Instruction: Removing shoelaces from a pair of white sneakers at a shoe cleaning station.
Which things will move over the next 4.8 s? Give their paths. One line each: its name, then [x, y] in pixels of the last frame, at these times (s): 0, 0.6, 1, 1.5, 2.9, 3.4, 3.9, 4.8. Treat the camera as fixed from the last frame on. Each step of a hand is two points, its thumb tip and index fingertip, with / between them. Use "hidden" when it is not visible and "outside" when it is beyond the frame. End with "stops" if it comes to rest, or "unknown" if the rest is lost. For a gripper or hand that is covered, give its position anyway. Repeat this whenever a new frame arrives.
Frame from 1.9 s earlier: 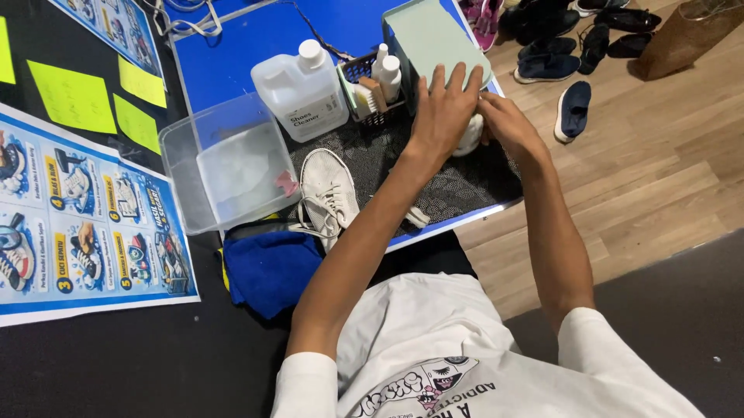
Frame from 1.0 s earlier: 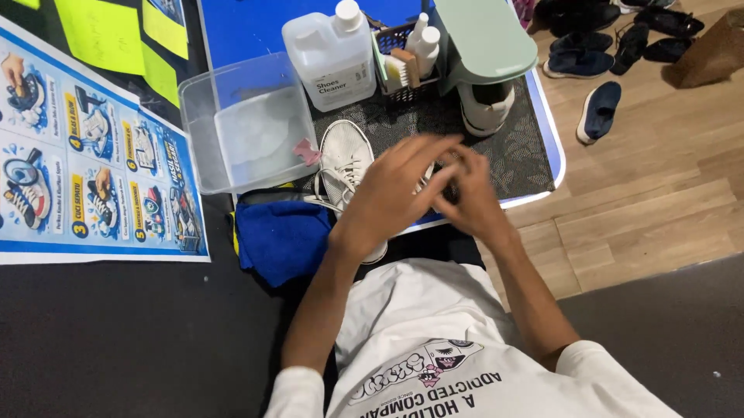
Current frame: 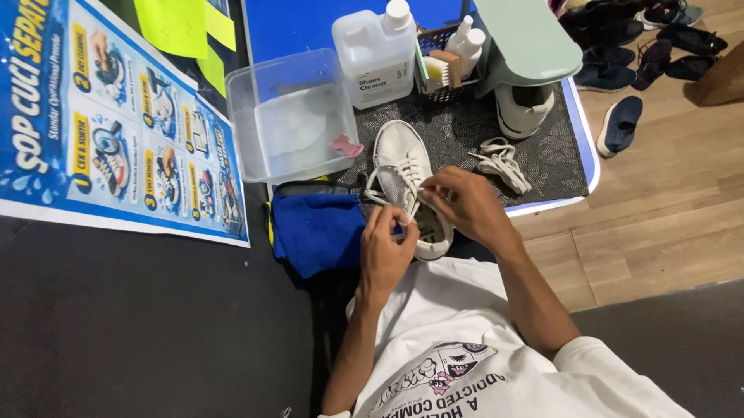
white shoelace: [406, 186] [409, 191] [414, 196] [417, 187] [411, 183] [412, 191] [413, 195] [419, 178]
left hand: [409, 225]/[403, 223] [441, 253]/[435, 233] [434, 261]/[429, 257] [415, 206]/[406, 199] [404, 190]/[401, 194] [406, 220]/[399, 217] [412, 245]/[414, 240] [409, 207]/[395, 194]
right hand: [426, 196]/[420, 189] [431, 187]/[435, 189] [433, 184]/[429, 183] [437, 199]/[436, 183] [422, 222]/[431, 175] [433, 208]/[421, 183] [434, 203]/[422, 186] [448, 198]/[437, 182]

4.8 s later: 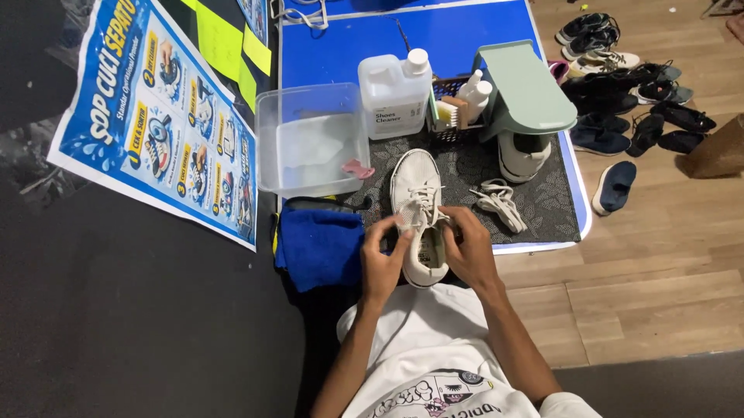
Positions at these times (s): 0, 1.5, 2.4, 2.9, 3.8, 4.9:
white shoelace: [422, 206] [425, 211] [436, 228] [435, 203] [425, 202] [427, 203]
left hand: [411, 230]/[399, 217] [423, 233]/[420, 209] [411, 226]/[425, 213] [415, 235]/[435, 222] [407, 233]/[434, 210] [406, 233]/[436, 211]
right hand: [448, 227]/[438, 211] [431, 244]/[430, 231] [460, 280]/[463, 275] [464, 265]/[434, 246] [432, 200]/[435, 195] [439, 199]/[437, 193]

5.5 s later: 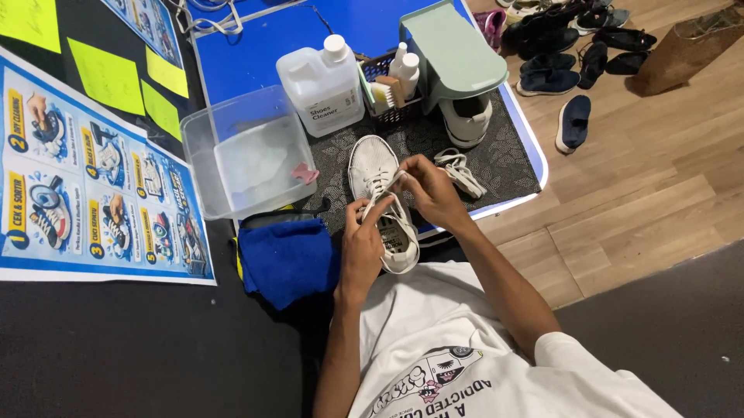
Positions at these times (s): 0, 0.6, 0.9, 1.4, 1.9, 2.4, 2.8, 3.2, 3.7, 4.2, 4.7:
white shoelace: [384, 188] [395, 198] [399, 198] [404, 205] [377, 192] [378, 192] [375, 192] [375, 202] [376, 208] [377, 213] [372, 215]
left hand: [369, 226]/[392, 198] [368, 228]/[390, 202] [366, 226]/[385, 203] [375, 215]/[358, 192] [374, 199]/[373, 199] [372, 198]/[373, 198] [375, 197]/[359, 191] [367, 213]/[365, 198] [375, 239]/[367, 233] [382, 264]/[381, 254] [365, 259]/[363, 270]
right hand: [402, 176]/[397, 171] [428, 201]/[432, 208] [443, 202]/[448, 211] [466, 240]/[462, 242] [389, 222]/[379, 194] [394, 223]/[383, 193] [396, 221]/[384, 196] [399, 215]/[382, 196] [401, 212]/[387, 196] stops

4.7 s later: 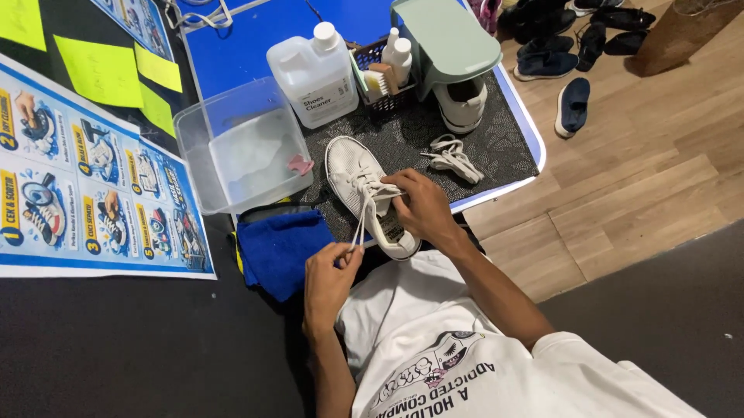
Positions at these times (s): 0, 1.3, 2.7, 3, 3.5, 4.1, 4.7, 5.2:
white shoelace: [366, 203] [352, 197] [355, 195] [357, 194] [360, 190] [362, 189] [362, 188] [364, 178]
left hand: [361, 248]/[359, 259] [324, 250]/[326, 251] [362, 225]/[372, 212] [364, 222]/[377, 213] [366, 225]/[381, 208] [364, 224]/[382, 207] [365, 224]/[384, 207] [362, 214]/[381, 197]
right hand: [398, 196]/[381, 183] [399, 197]/[383, 184] [372, 201]/[371, 191] [376, 204]/[371, 192] [374, 191]/[374, 184] [373, 191]/[373, 186] [377, 188]/[375, 184] [379, 185]/[369, 173]

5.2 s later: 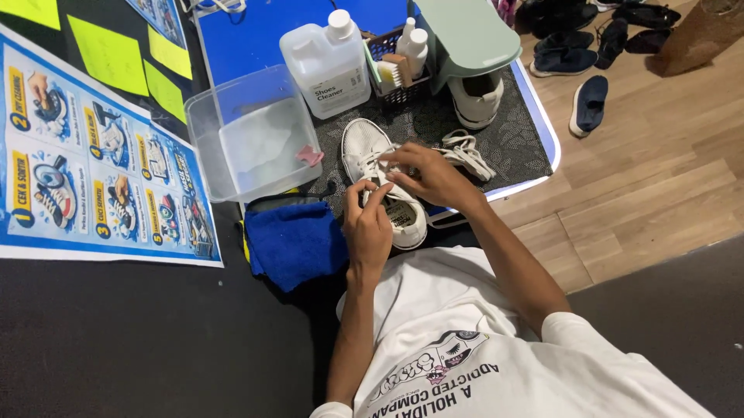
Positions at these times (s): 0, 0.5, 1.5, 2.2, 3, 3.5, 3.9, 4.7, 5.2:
white shoelace: [374, 166] [410, 144] [382, 160] [381, 160] [377, 161] [376, 162] [378, 164] [377, 168] [369, 169]
left hand: [371, 203]/[391, 187] [372, 206]/[392, 187] [365, 172]/[367, 172] [374, 173]/[369, 173] [362, 170]/[367, 172] [376, 174]/[362, 166] [367, 174]/[367, 176] [360, 193]/[371, 173] [335, 183]/[344, 181]
right hand: [389, 175]/[379, 162] [482, 104]/[475, 103] [396, 190]/[385, 171] [402, 183]/[384, 176] [401, 180]/[384, 172] [400, 180]/[384, 172] [401, 182]/[385, 172] [403, 179]/[388, 170] [405, 177]/[387, 169]

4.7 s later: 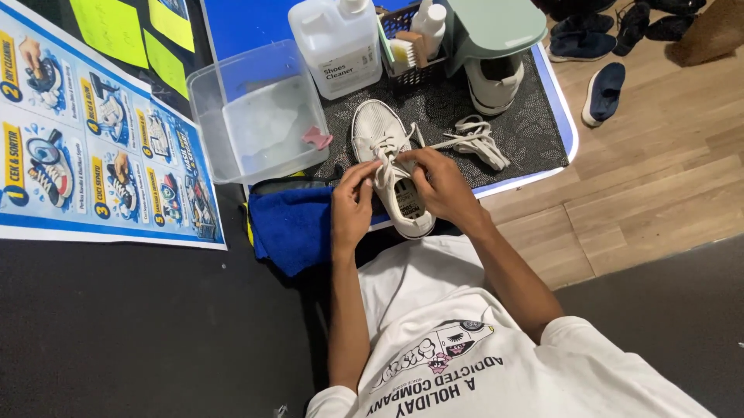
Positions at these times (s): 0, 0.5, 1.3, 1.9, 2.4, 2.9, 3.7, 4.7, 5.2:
white shoelace: [387, 153] [379, 155] [377, 161] [363, 163] [381, 155] [389, 151] [384, 154] [391, 156] [392, 152]
left hand: [368, 179]/[380, 159] [344, 168]/[353, 166] [373, 177]/[378, 178] [337, 187]/[342, 175] [397, 193]/[388, 195] [390, 191]/[374, 157] [383, 195]/[365, 146] [385, 194]/[374, 150] [385, 195]/[372, 150]
right hand: [414, 166]/[398, 156] [416, 164]/[398, 155] [417, 166]/[397, 157] [415, 168]/[396, 159] [414, 179]/[387, 136] [403, 184]/[400, 181] [399, 150]/[396, 148] stops

